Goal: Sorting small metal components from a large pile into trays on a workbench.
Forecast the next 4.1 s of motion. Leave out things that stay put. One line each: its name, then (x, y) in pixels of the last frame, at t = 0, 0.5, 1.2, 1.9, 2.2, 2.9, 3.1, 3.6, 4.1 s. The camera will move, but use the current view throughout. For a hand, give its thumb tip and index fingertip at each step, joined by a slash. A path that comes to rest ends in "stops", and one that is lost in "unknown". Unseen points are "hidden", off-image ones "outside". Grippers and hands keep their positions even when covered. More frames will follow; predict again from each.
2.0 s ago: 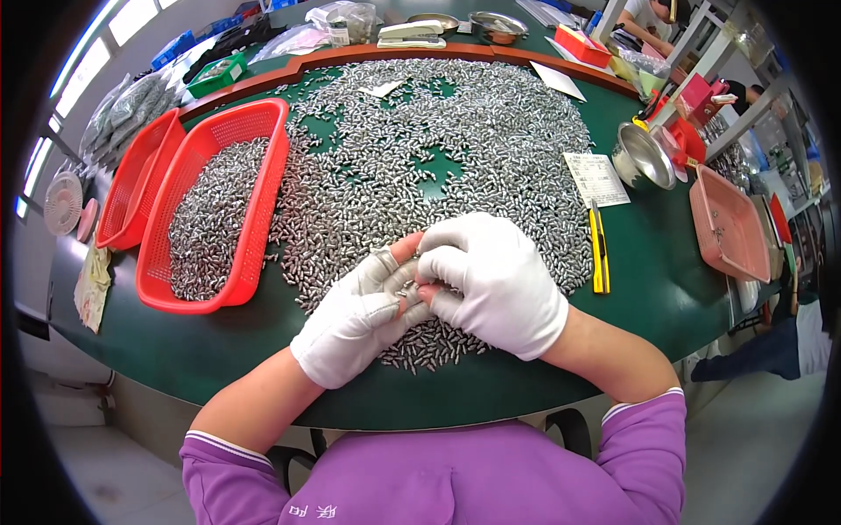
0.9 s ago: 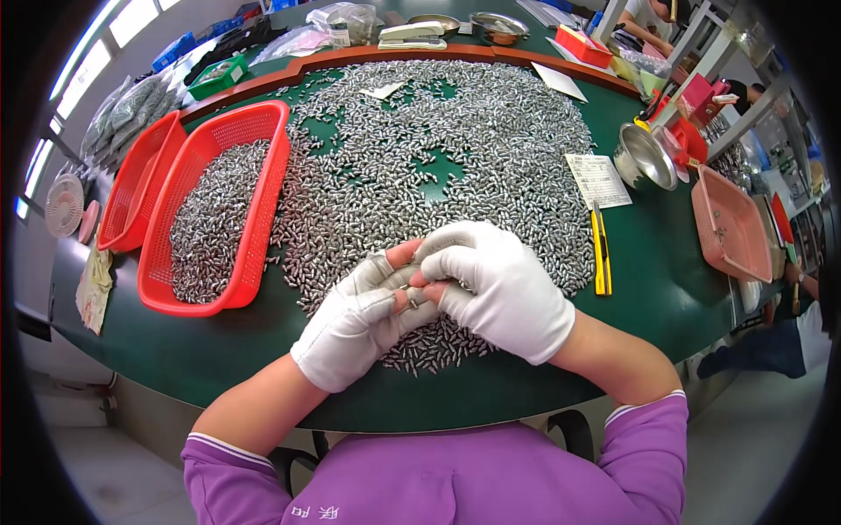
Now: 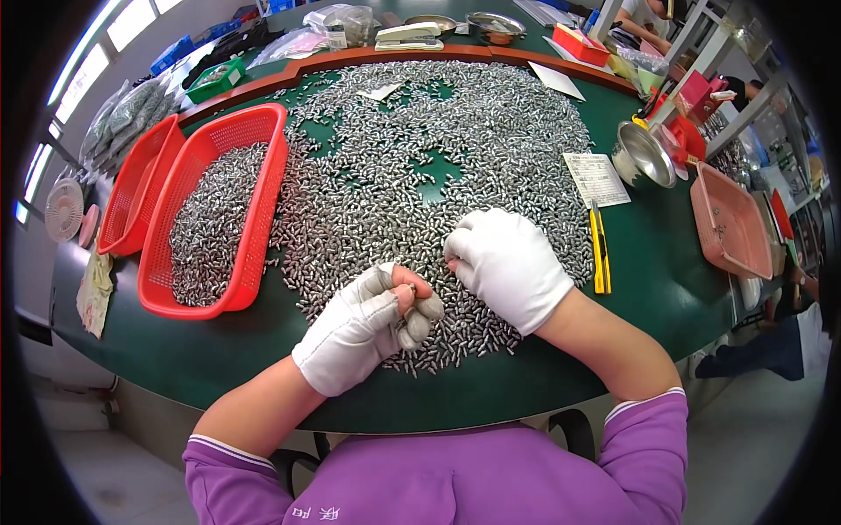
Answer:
right hand: (454, 264)/(460, 255) (474, 264)/(478, 254) (429, 295)/(418, 271) (464, 257)/(474, 250) (454, 253)/(458, 243) (454, 265)/(452, 252) (454, 264)/(458, 256) (430, 300)/(417, 281) (450, 270)/(454, 258)

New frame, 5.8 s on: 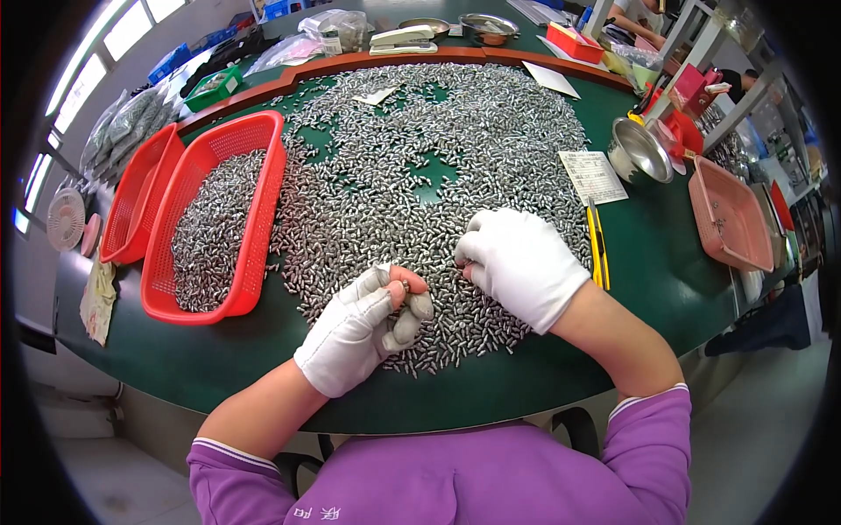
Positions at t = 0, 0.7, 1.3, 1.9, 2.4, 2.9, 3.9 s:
left hand: (401, 280)/(415, 286) (405, 298)/(414, 285) (412, 299)/(415, 292) (403, 290)/(423, 287) stops
right hand: (471, 270)/(476, 260) (434, 286)/(429, 272) (429, 302)/(397, 282) (455, 253)/(453, 247) (429, 299)/(405, 282) (463, 251)/(465, 242) (461, 256)/(465, 245)

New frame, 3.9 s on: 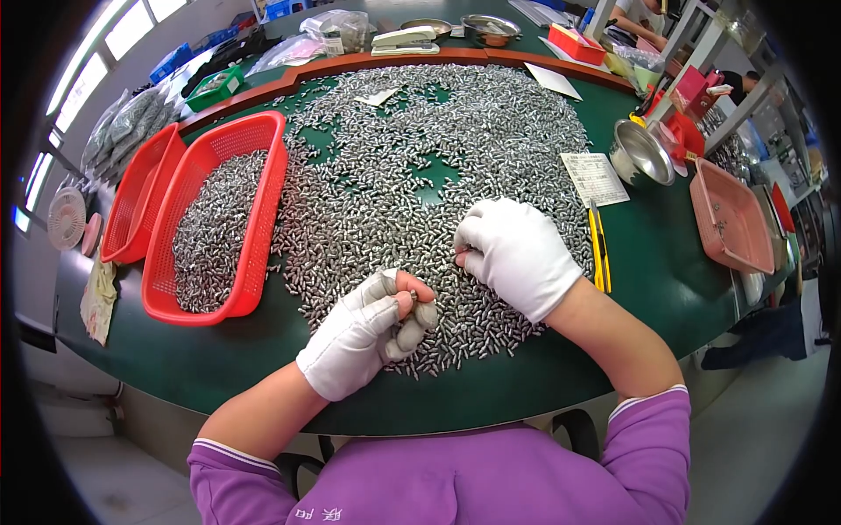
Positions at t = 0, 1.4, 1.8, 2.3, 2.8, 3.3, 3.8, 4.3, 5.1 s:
right hand: (464, 258)/(468, 247) (469, 273)/(469, 261) (464, 270)/(466, 267) (429, 312)/(416, 297) (464, 262)/(465, 252) (426, 306)/(424, 289) (458, 259)/(458, 248) (457, 246)/(460, 238) (433, 283)/(412, 257)

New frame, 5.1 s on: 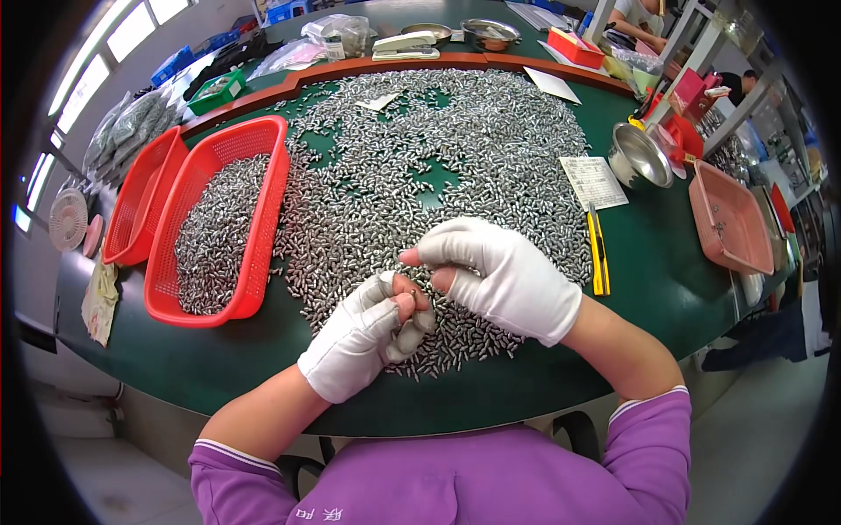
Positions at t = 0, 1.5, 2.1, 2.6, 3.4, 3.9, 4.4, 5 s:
right hand: (433, 285)/(413, 259) (455, 274)/(461, 269) (456, 285)/(454, 277) (428, 301)/(426, 286) (427, 298)/(422, 283) (430, 295)/(425, 278) (457, 291)/(454, 275) (456, 277)/(462, 269)

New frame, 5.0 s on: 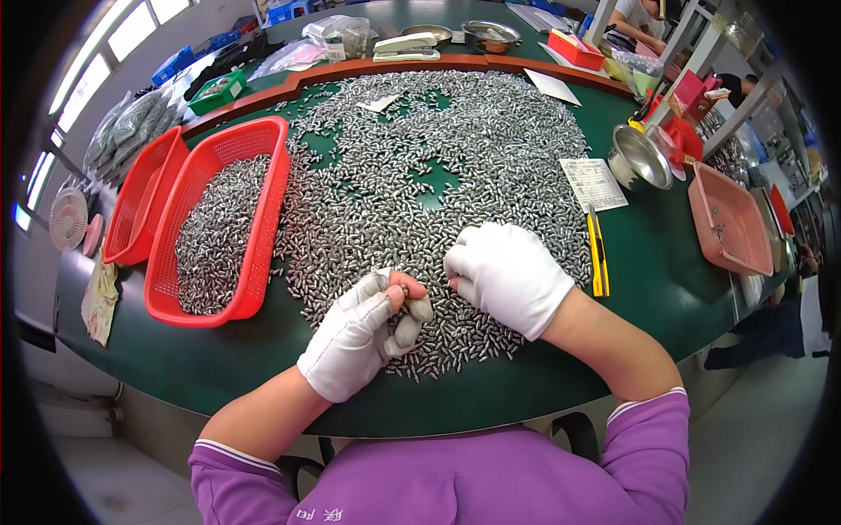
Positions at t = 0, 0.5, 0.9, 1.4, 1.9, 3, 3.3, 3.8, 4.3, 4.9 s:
left hand: (400, 287)/(415, 291) (408, 304)/(422, 293) (411, 304)/(415, 294) (410, 301)/(416, 294) (410, 305)/(416, 292) (403, 297)/(420, 292) (407, 302)/(418, 293) (403, 293)/(419, 295) (400, 287)/(417, 289) (393, 283)/(412, 284)
right hand: (456, 279)/(462, 270) (438, 295)/(439, 275) (432, 305)/(414, 285) (446, 293)/(446, 282) (439, 277)/(439, 267) (435, 285)/(443, 270) (427, 312)/(422, 295) (446, 285)/(446, 275) (458, 296)/(463, 284) (470, 281)/(476, 273)

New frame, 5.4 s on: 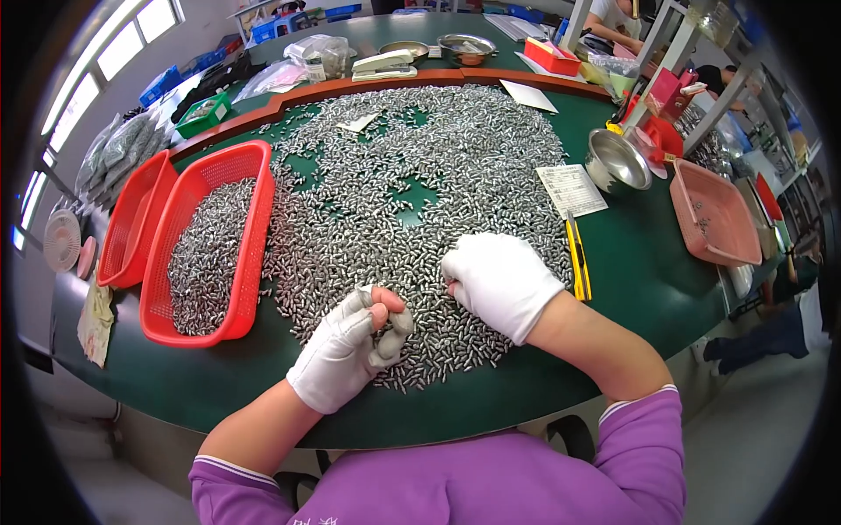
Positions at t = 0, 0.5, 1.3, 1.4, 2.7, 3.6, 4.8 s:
left hand: (379, 307)/(395, 306) (385, 322)/(389, 313) (370, 296)/(386, 301) (371, 297)/(387, 302) (384, 309)/(396, 310) (394, 318)/(400, 315) (395, 326)/(401, 313)
right hand: (455, 282)/(462, 276) (396, 325)/(392, 308) (455, 264)/(459, 258) (453, 264)/(458, 259) (409, 305)/(400, 287) (411, 320)/(410, 304) (410, 317)/(412, 301)

